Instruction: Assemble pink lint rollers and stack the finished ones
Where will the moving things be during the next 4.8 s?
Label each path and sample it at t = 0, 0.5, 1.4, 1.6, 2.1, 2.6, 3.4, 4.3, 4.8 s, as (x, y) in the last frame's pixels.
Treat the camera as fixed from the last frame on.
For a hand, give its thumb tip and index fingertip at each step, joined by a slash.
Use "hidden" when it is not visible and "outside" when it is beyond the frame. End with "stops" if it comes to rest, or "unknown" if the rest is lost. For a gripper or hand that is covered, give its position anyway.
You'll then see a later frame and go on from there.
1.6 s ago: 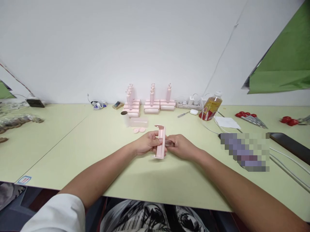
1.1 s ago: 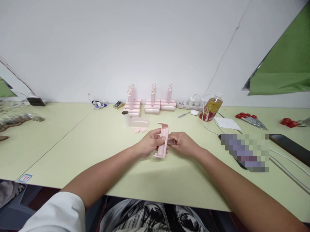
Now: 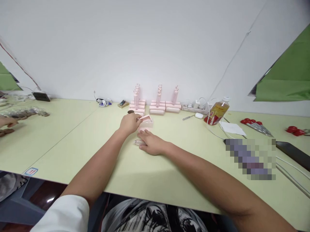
pink roller frame: (144, 119) (150, 129) (148, 129) (147, 128) (148, 129) (146, 129) (144, 129) stops
translucent pink roller handle: (139, 142) (139, 150) (144, 136) (156, 128) (157, 129) (155, 127) (166, 144) (159, 139) (159, 142)
left hand: (142, 119)/(141, 121) (147, 128)/(145, 130) (138, 133)/(142, 128) (139, 132)/(142, 128) (141, 134)/(143, 126) (151, 125)/(152, 116) (164, 147)/(163, 144) (158, 145)/(160, 138) (157, 143)/(159, 134)
right hand: (140, 148)/(137, 136) (139, 157)/(134, 143) (142, 140)/(139, 132) (152, 130)/(152, 126) (152, 132)/(152, 130) (152, 130)/(153, 129) (166, 141)/(171, 149) (168, 143)/(179, 149) (169, 143)/(179, 150)

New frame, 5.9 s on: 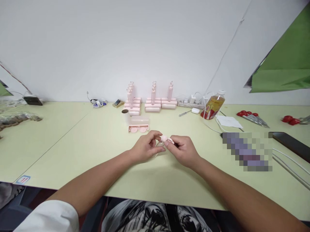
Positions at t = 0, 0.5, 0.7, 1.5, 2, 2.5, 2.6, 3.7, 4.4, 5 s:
translucent pink roller handle: (162, 141) (164, 144) (161, 139) (122, 116) (122, 117) (123, 117) (123, 117) (123, 122) stops
pink lint roller frame with handle: (169, 105) (169, 105) (169, 105) (169, 105) (169, 105) (169, 105) (169, 105) (168, 104) (173, 105) (159, 133)
translucent roller cover: hidden hidden hidden hidden hidden hidden hidden hidden (174, 107) (169, 134)
left hand: (165, 150)/(162, 137) (165, 154)/(164, 139) (162, 148)/(159, 133) (126, 117)/(118, 107) (127, 118)/(117, 107) (131, 120)/(119, 105) (130, 119)/(118, 105) (154, 138)/(157, 135) (154, 138)/(156, 138) (158, 137)/(158, 125)
right hand: (165, 142)/(177, 150) (165, 146)/(175, 152) (165, 145)/(177, 151) (165, 141)/(174, 147) (165, 141)/(174, 147) (165, 123)/(168, 127) (164, 119)/(165, 121) (169, 106)/(169, 101) (173, 107)/(179, 100) (169, 123)/(169, 118)

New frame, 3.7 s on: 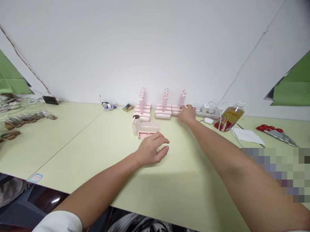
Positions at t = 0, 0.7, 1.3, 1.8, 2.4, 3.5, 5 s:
pink lint roller frame with handle: (180, 112) (185, 113) (176, 144) (168, 143) (175, 169) (183, 146) (195, 179)
translucent roller cover: hidden (187, 116) (183, 145) (181, 140) (173, 130) (177, 131) (177, 131)
white adhesive roll: hidden hidden hidden (174, 141) (182, 171) (187, 145) (187, 168)
left hand: (167, 148)/(170, 145) (167, 148)/(168, 148) (172, 148)/(170, 134) (167, 144)/(166, 137) (181, 173)/(177, 165) (169, 146)/(168, 134) (185, 170)/(173, 167)
right hand: (180, 114)/(181, 109) (185, 115)/(192, 108) (184, 133)/(183, 127) (181, 144)/(174, 131) (179, 134)/(175, 126) (182, 151)/(185, 136) (185, 179)/(180, 157)

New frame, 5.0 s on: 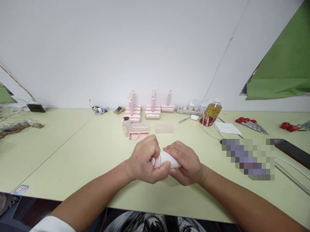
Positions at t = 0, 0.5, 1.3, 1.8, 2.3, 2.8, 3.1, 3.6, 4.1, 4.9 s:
pink lint roller frame with handle: (156, 162) (160, 160) (154, 151) (152, 166) stops
white adhesive roll: (169, 160) (175, 151) (171, 141) (170, 149) (169, 150) (168, 150) (168, 150) (168, 150) (167, 145) (163, 139)
pink round end cap: hidden (169, 148) (164, 137) (161, 148) (159, 149) (158, 150) (159, 150) (158, 149) (157, 144) (151, 137)
left hand: (167, 162)/(156, 161) (166, 167)/(157, 161) (172, 169)/(162, 166) (162, 148)/(168, 144) (159, 149)/(165, 145) (159, 151)/(165, 145) (159, 153)/(164, 146) (157, 152)/(164, 147) (157, 145)/(160, 140) (151, 136)/(153, 133)
right hand: (168, 170)/(162, 151) (177, 163)/(171, 143) (169, 143)/(165, 138) (168, 152)/(163, 145) (166, 152)/(163, 147) (166, 151)/(164, 147) (167, 152)/(164, 148) (167, 151)/(164, 147) (169, 142)/(164, 142) (173, 139)/(167, 136)

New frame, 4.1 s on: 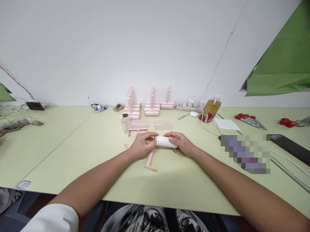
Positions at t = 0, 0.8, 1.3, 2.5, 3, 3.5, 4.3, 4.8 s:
white adhesive roll: (166, 142) (161, 135) (161, 136) (164, 134) (169, 143) (171, 151) (172, 136) (162, 135)
pink round end cap: (155, 140) (150, 134) (149, 134) (151, 133) (156, 138) (160, 143) hidden hidden
left hand: (155, 142)/(158, 136) (150, 132)/(152, 130) (150, 132)/(152, 130) (153, 131)/(152, 130) (157, 137)/(155, 136) (160, 147)/(163, 142) (155, 144)/(160, 136) (156, 137)/(152, 128)
right hand: (168, 138)/(163, 138) (171, 135)/(166, 132) (171, 136)/(167, 133) (170, 136)/(168, 130) (175, 133)/(168, 132) (169, 137)/(164, 140) (177, 128)/(176, 130) (171, 133)/(173, 133)

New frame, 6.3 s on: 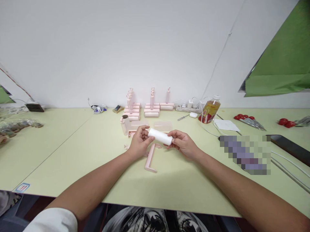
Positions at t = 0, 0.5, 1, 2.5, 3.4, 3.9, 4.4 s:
pink lint roller frame with handle: (150, 156) (150, 156) (150, 156) (150, 157) (161, 149) (162, 150) (160, 140)
white adhesive roll: (160, 136) (158, 134) (158, 134) (182, 125) stops
pink round end cap: (172, 140) (173, 134) (171, 138) (173, 138) (173, 138) (173, 138) hidden
left hand: (154, 137)/(149, 128) (152, 133)/(147, 128) (152, 133)/(147, 128) (157, 142)/(159, 140) (157, 150)/(160, 144) (159, 155)/(157, 144) (154, 142)/(155, 138)
right hand: (170, 140)/(168, 136) (177, 130)/(177, 129) (172, 139)/(172, 140) (179, 126)/(180, 124) (165, 146)/(163, 145) (163, 151)/(156, 151) (167, 141)/(163, 140)

